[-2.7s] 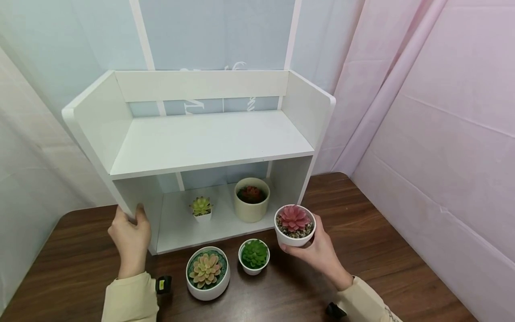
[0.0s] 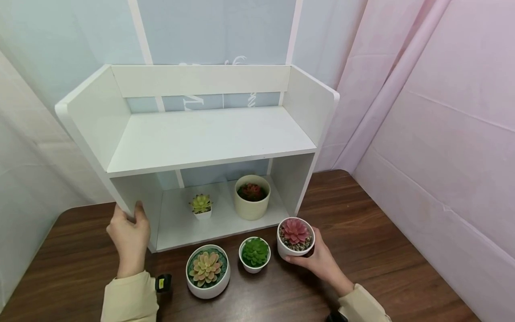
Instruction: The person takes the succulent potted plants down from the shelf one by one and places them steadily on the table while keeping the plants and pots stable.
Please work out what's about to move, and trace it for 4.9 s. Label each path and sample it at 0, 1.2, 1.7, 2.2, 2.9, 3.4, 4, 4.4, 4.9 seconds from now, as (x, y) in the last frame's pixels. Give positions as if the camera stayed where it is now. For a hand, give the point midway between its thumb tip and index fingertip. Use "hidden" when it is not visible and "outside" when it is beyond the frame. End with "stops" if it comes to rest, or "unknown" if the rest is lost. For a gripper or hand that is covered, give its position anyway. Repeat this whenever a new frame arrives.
right hand: (300, 245) (293, 226) (266, 217) (233, 203) (213, 202) (212, 199) (210, 204) (208, 207) (207, 208)

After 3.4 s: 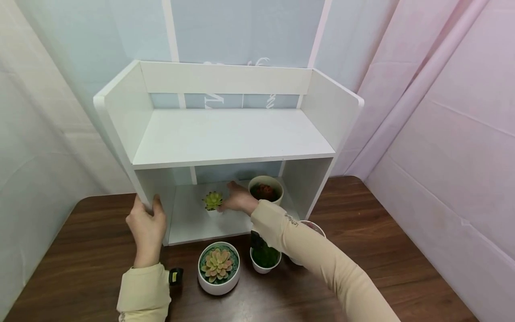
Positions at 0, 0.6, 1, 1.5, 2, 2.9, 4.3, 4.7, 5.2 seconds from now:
yellow-green succulent in small square white pot: (214, 203) (214, 202) (212, 202) (213, 203) (214, 204) (221, 203) (229, 238) (230, 261) (230, 293)
right hand: (225, 197) (223, 202) (220, 205) (219, 206) (221, 209) (226, 207) (234, 245) (237, 267) (237, 299)

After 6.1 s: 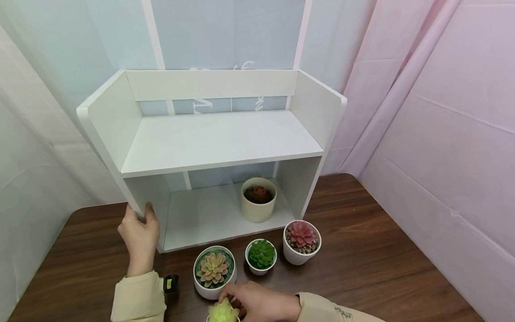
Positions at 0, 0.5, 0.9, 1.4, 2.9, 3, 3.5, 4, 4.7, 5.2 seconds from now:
right hand: (227, 321) (229, 320) (230, 320) (237, 319) (257, 186) (258, 186) (257, 189) (258, 190) (259, 191) (259, 194)

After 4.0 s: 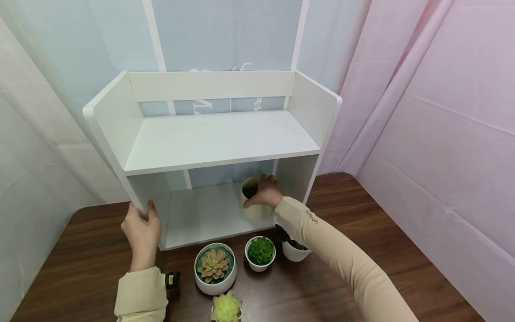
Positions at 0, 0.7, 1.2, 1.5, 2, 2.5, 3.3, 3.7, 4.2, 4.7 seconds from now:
red-orange succulent in cream cylindrical pot: (256, 198) (256, 199) (257, 202) (256, 205) (258, 207) (261, 218) (270, 254) (274, 265) (278, 277) (275, 290)
right hand: (257, 188) (258, 190) (258, 193) (257, 198) (259, 199) (262, 212) (268, 250) (273, 262) (277, 274) (271, 287)

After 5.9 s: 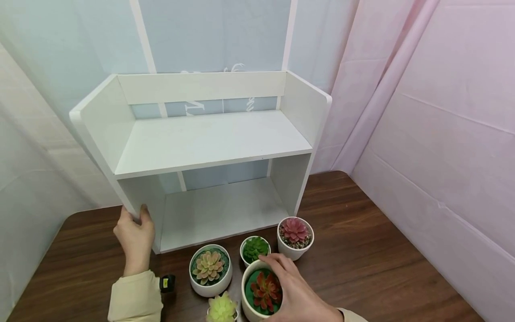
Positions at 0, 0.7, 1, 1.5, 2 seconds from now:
right hand: (260, 290) (261, 289) (261, 289) (260, 289) (254, 279)

